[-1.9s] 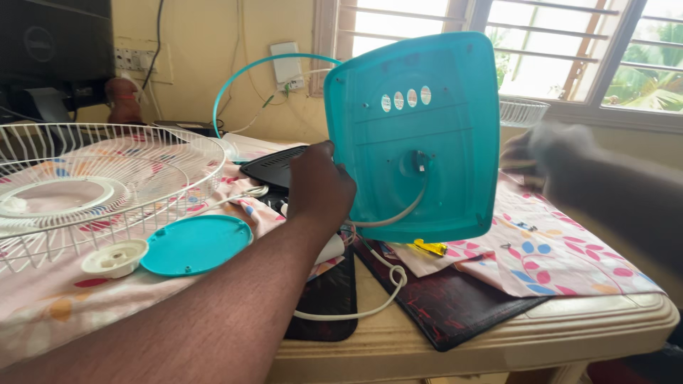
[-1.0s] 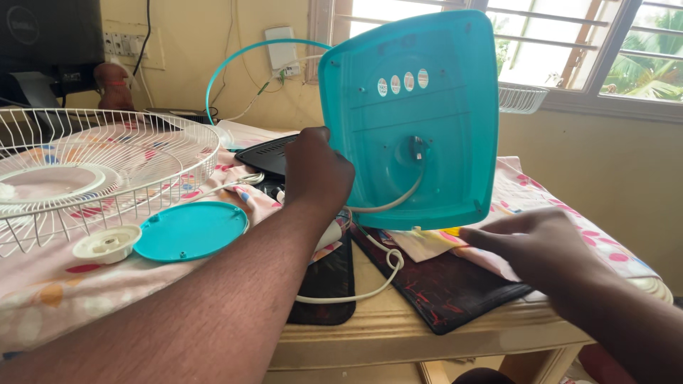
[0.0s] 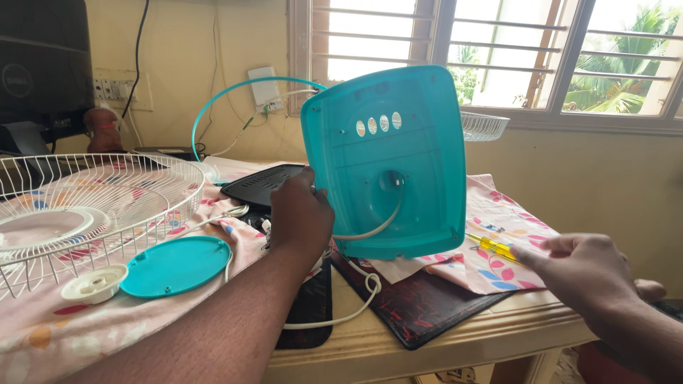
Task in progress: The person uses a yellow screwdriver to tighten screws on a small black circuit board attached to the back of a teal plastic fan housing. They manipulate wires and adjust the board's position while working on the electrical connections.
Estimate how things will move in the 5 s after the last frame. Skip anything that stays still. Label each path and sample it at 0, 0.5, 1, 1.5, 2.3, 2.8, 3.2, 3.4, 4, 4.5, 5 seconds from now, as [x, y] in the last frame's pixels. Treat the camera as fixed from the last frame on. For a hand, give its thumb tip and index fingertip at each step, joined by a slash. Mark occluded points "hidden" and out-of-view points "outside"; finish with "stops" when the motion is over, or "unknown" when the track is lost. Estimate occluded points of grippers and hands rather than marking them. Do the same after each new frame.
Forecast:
teal plastic fan base housing: [386, 163] [388, 159] [393, 159] [394, 161] [396, 163] [398, 165] [406, 164] [404, 163] [406, 160] [380, 153] [421, 157]
black switch circuit board with wires: [268, 228] [276, 226] [285, 223] [271, 222] [316, 171] [324, 177] [328, 179] [334, 175] [336, 179] [334, 174] [385, 161]
left hand: [322, 191]/[318, 182] [323, 191]/[319, 184] [276, 235]/[266, 211] [284, 233]/[262, 216] [332, 172]/[309, 122] [354, 185]/[319, 158] [352, 193]/[327, 156] [355, 192]/[331, 156] [358, 195]/[332, 156] [357, 186]/[336, 152] [406, 181]/[375, 148]
right hand: [516, 251]/[538, 254] [444, 147]/[440, 147] [450, 159]/[441, 171] [451, 162]/[443, 177] [451, 162]/[444, 183] [454, 169]/[448, 186] [459, 171]/[456, 185] [457, 170]/[455, 187] [459, 166]/[455, 177] [443, 166]/[444, 174] [478, 181]/[474, 189]

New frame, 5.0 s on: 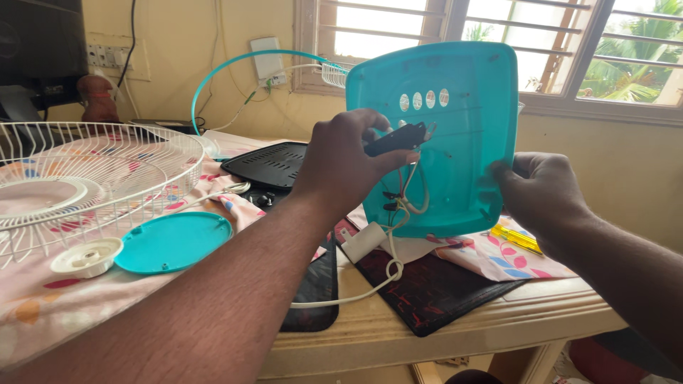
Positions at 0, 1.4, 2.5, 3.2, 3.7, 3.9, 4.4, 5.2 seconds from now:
teal plastic fan base housing: [431, 139] [435, 136] [449, 139] [450, 140] [437, 139] [439, 140] [435, 137] [431, 143]
black switch circuit board with wires: [396, 139] [426, 132] [427, 130] [414, 124] [405, 128] [407, 128] [410, 122] [418, 124]
left hand: [417, 161]/[385, 126] [435, 138]/[401, 130] [438, 127]/[406, 121] [424, 119]/[399, 99] [417, 125]/[392, 116] [417, 123]/[391, 112] [417, 121]/[396, 116] [428, 123]/[403, 112]
right hand: [491, 165]/[485, 174] [490, 165]/[485, 155] [486, 125]/[489, 129] [475, 117]/[456, 123] [463, 120]/[448, 135] [459, 138]/[448, 147] [518, 106]/[523, 113] [449, 152]/[446, 162]

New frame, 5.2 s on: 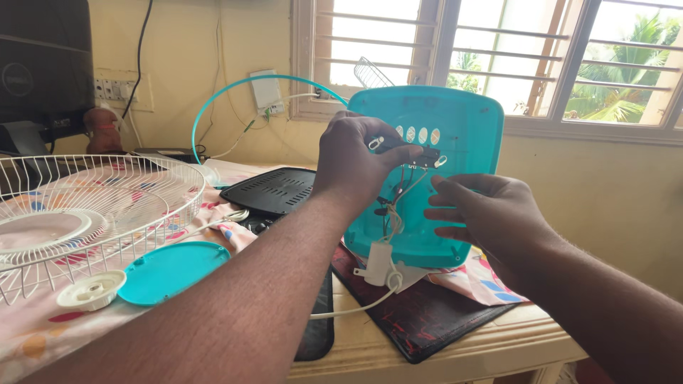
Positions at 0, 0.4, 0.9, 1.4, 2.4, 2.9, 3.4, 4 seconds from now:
black switch circuit board with wires: [410, 154] [422, 153] [427, 146] [423, 138] [424, 134] stops
left hand: [419, 153]/[396, 142] [427, 158]/[399, 133] [408, 140]/[379, 130] [403, 133]/[381, 131] [398, 129]/[376, 129] [398, 131]/[377, 128] [398, 127]/[377, 126] [389, 129]/[372, 125]
right hand: [440, 181]/[437, 188] [443, 160]/[435, 157] [444, 154]/[444, 146] [441, 143]/[442, 136] [443, 140]/[456, 131] [441, 138]/[453, 124] [445, 129]/[458, 119] [449, 125]/[462, 116]

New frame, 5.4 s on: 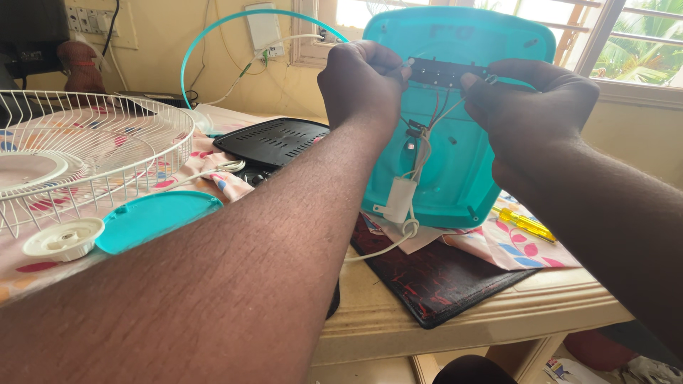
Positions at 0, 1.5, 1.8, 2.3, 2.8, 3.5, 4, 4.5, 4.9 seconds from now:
teal plastic fan base housing: [452, 117] [452, 120] [452, 122] [449, 121] [444, 124] [445, 127] [444, 126] [440, 129] [436, 133]
left hand: [404, 69]/[398, 68] [437, 77]/[438, 54] [440, 85]/[440, 59] [436, 85]/[435, 59] [428, 88]/[424, 58] [423, 88]/[423, 58] [421, 87]/[420, 56] [425, 92]/[426, 68] [425, 96]/[428, 71]
right hand: [467, 79]/[489, 69] [495, 85]/[500, 84] [482, 219]/[477, 221] [580, 174]/[574, 181] [398, 226]/[396, 221] [298, 225]/[289, 218] [291, 230]/[289, 210] [293, 214]/[298, 195] [333, 197]/[329, 193]

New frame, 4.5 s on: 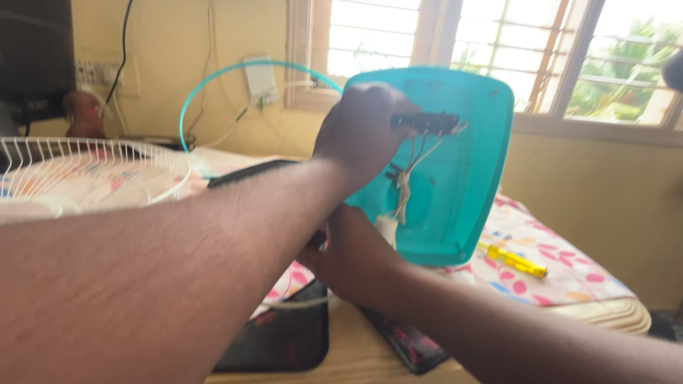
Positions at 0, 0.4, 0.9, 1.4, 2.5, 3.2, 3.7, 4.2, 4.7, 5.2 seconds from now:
teal plastic fan base housing: [427, 165] [422, 171] [420, 185] [418, 181] [418, 174] stops
left hand: [411, 131]/[411, 109] [411, 135]/[413, 112] [410, 145]/[411, 124] [415, 138]/[416, 117] [411, 133]/[411, 112] stops
right hand: [286, 251]/[291, 232] [325, 233]/[321, 229] [408, 195]/[403, 200] [474, 145]/[479, 143] [458, 133]/[463, 134] [455, 130]/[460, 133] [452, 126]/[460, 131] [455, 123]/[459, 133] [462, 123]/[443, 126] [455, 120]/[463, 126]

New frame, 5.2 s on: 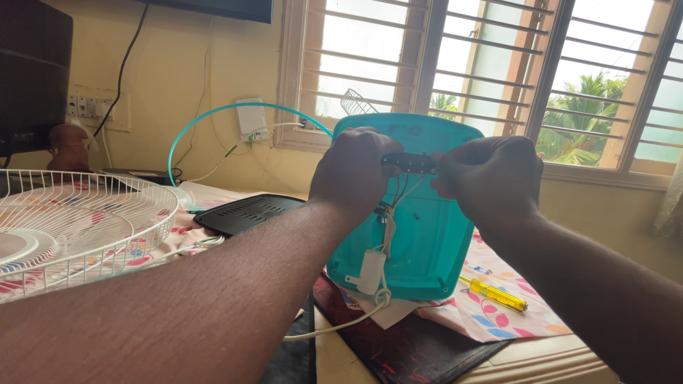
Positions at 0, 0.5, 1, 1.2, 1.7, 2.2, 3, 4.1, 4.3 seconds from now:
yellow screwdriver: [493, 293] [493, 293] [493, 293] [493, 293] [493, 293] [498, 291] [497, 169] [503, 164] [477, 169]
right hand: [439, 160]/[446, 165] [439, 162]/[446, 176] [432, 167]/[444, 177] [428, 173]/[445, 182] [531, 237]/[530, 233] [498, 298]/[508, 296] [500, 171]/[511, 163] [471, 164]/[474, 149] [483, 159]/[488, 157]

